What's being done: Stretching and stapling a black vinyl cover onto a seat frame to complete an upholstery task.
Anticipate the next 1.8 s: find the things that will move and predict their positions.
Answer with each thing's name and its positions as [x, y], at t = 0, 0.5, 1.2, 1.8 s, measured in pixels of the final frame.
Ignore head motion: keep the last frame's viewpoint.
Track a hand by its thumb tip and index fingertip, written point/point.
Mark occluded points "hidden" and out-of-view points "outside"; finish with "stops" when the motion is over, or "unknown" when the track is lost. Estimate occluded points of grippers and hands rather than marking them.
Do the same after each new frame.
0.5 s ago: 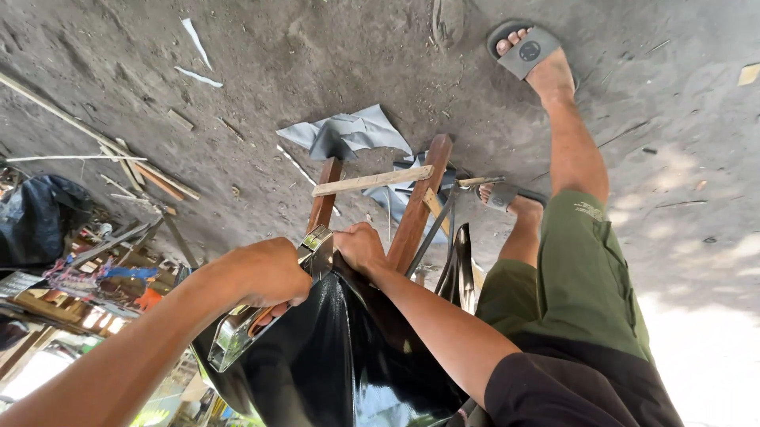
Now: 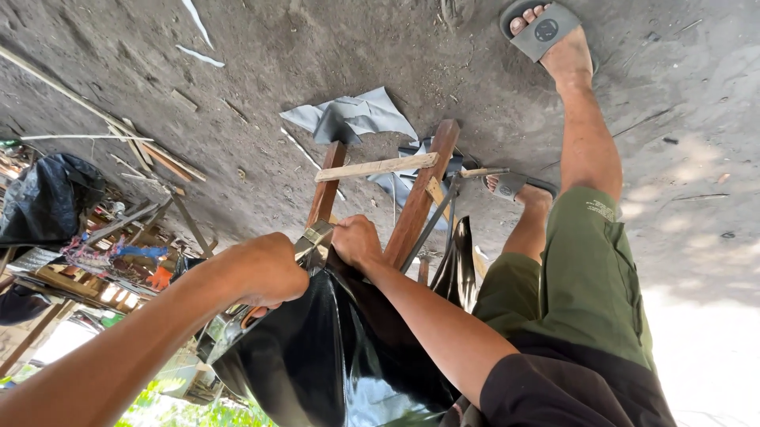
metal staple gun: [268, 297] [270, 302] [280, 301] outside
left hand: [284, 290]/[278, 294] [303, 294]/[282, 290] [310, 280]/[293, 283] outside
right hand: [330, 235]/[329, 241] [326, 234]/[330, 246] [319, 230]/[324, 237] [366, 202]/[381, 206]

